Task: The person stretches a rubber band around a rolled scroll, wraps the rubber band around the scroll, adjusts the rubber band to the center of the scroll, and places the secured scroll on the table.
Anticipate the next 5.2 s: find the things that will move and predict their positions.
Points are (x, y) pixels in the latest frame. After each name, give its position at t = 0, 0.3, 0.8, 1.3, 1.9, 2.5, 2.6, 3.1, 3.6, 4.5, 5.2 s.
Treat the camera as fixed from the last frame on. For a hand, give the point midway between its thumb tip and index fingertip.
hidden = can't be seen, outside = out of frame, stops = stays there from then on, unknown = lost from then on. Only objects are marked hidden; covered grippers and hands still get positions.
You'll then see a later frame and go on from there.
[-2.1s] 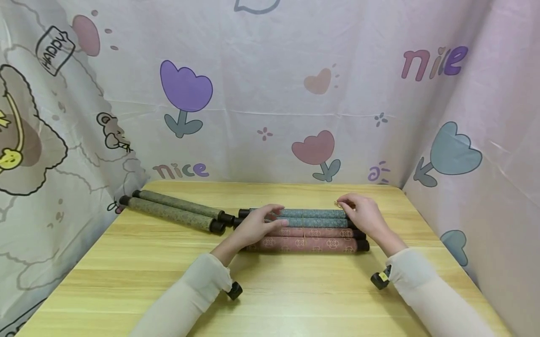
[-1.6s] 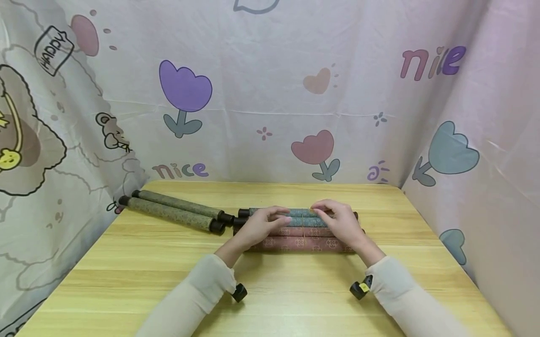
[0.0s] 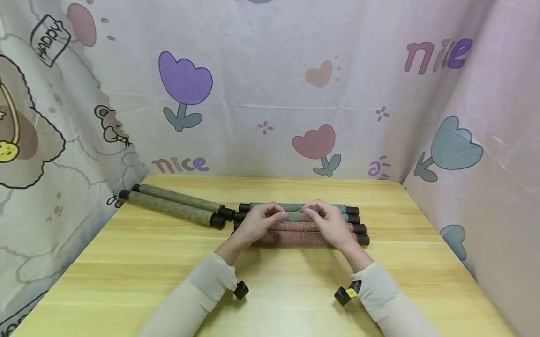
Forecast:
thin yellow rubber band: (294, 212) (300, 209) (303, 213) (304, 213) (302, 217) (301, 213) (307, 211) (310, 213) (311, 212) (309, 213) (313, 214)
left hand: (282, 217) (279, 216) (284, 224) (288, 225) (296, 230) (286, 222) (283, 220) (250, 213) (213, 209) (175, 207) (180, 209)
right hand: (298, 212) (311, 203) (311, 203) (304, 209) (300, 214) (305, 212) (306, 212) (310, 211) stops

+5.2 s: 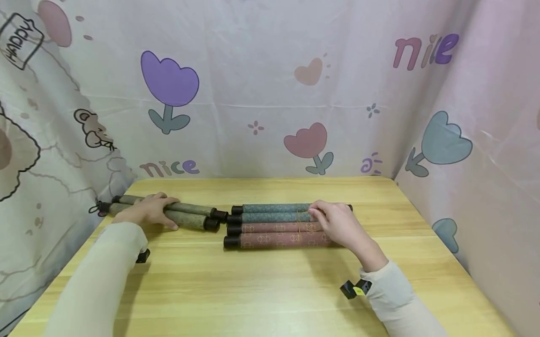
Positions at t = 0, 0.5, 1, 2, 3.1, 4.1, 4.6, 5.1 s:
olive green rolled scroll: (159, 213) (152, 224) (149, 231) (187, 224) (229, 234) (242, 239) (239, 247) (230, 235)
thin yellow rubber band: (307, 215) (313, 214) (315, 217) (301, 222) (295, 227) (300, 233) (304, 238) (306, 228)
left hand: (171, 214) (168, 221) (166, 224) (200, 219) (241, 234) (244, 242) (247, 251) (249, 244)
right hand: (305, 213) (308, 211) (311, 213) (298, 221) (294, 215) (295, 214) (298, 205) (302, 195)

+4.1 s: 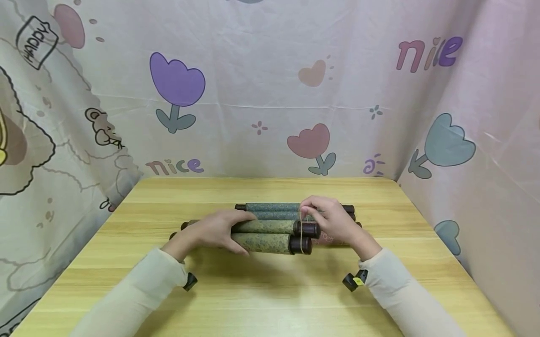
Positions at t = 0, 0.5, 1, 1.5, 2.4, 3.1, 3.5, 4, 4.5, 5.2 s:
olive green rolled scroll: (245, 235) (242, 243) (233, 232) (230, 227) (232, 217) (234, 212) (231, 215) (229, 225) (229, 229) (233, 232)
thin yellow rubber band: (301, 231) (305, 236) (308, 227) (309, 218) (302, 198) (298, 187) (291, 182) (291, 197) (294, 204) (302, 210)
left hand: (247, 239) (250, 248) (252, 241) (247, 229) (240, 219) (244, 208) (243, 209) (242, 220) (243, 224) (250, 227)
right hand: (297, 212) (299, 203) (304, 194) (309, 197) (306, 200) (298, 202) (299, 205) (304, 204) stops

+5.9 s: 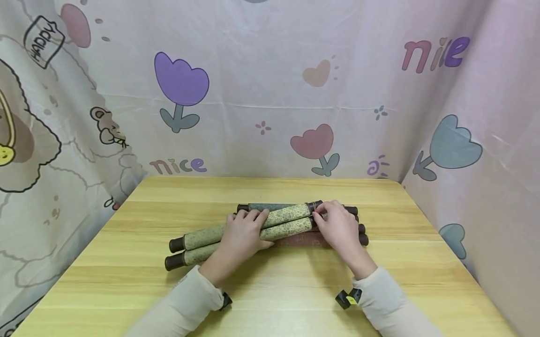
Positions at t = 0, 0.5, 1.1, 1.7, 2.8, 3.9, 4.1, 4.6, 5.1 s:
olive green rolled scroll: (247, 235) (252, 239) (245, 228) (243, 219) (237, 227) (252, 236) (253, 237) (267, 240) (275, 236)
thin yellow rubber band: (312, 214) (314, 220) (304, 205) (298, 193) (292, 205) hidden hidden hidden hidden
left hand: (265, 229) (271, 238) (262, 224) (256, 213) (254, 220) (267, 238) (268, 240) (265, 245) (245, 240)
right hand: (310, 215) (309, 213) (298, 218) (291, 217) (304, 209) (294, 235) (292, 238) (304, 239) (311, 236)

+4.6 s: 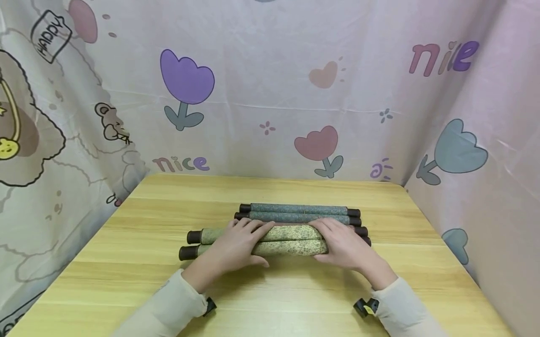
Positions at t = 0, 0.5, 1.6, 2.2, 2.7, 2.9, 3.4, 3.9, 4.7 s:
left hand: (267, 245) (247, 240) (241, 236) (241, 237) (242, 238) (243, 239) (241, 237) (241, 239) (244, 242)
right hand: (306, 241) (314, 238) (319, 236) (314, 237) (307, 241) (308, 242) (321, 237) (317, 238) (302, 245)

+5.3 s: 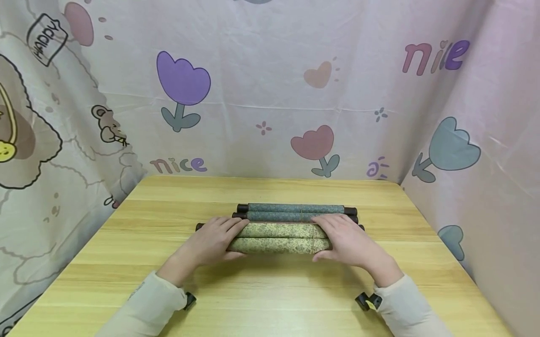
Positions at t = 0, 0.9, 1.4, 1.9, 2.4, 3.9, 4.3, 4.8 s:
olive green rolled scroll: (276, 238) (275, 238) (278, 242) (279, 244) (278, 240) (282, 245) (282, 246) (286, 248)
thin yellow rubber band: (313, 237) (313, 239) (309, 246) (309, 248) (308, 240) (304, 245) (305, 248) (302, 254)
right hand: (308, 240) (303, 242) (294, 247) (296, 249) (307, 244) (299, 247) (299, 249) (288, 254)

